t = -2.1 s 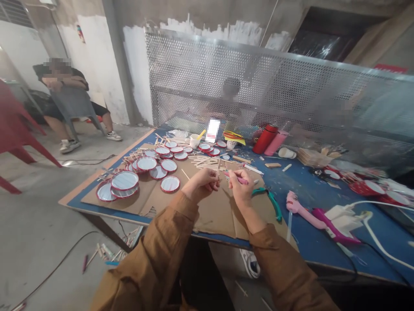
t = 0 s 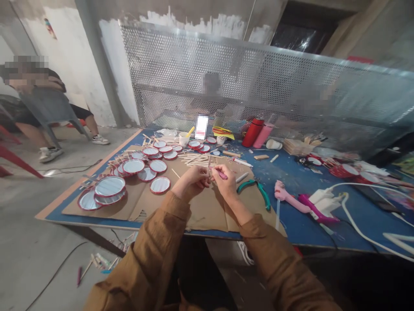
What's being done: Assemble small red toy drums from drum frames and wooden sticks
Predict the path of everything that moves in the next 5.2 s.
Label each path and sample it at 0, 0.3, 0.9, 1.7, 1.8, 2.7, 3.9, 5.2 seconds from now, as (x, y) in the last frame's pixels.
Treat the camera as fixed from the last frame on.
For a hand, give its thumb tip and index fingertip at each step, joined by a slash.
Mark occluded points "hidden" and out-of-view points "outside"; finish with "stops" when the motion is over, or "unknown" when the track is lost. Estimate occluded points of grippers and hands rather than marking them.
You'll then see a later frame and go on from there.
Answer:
pink craft knife: (221, 175) (218, 178) (229, 193) (229, 193) (229, 193) hidden hidden hidden
white marker with red end: (243, 162) (243, 162) (243, 162) (233, 158) (226, 167) (217, 173) stops
left hand: (212, 177)/(211, 178) (209, 173)/(208, 174) (207, 170)/(206, 172) (208, 174)/(207, 176) stops
right hand: (213, 169)/(212, 171) (211, 173)/(210, 176) (237, 182)/(230, 180) (229, 159)/(228, 158) (220, 163)/(218, 163) (212, 169)/(211, 171) stops

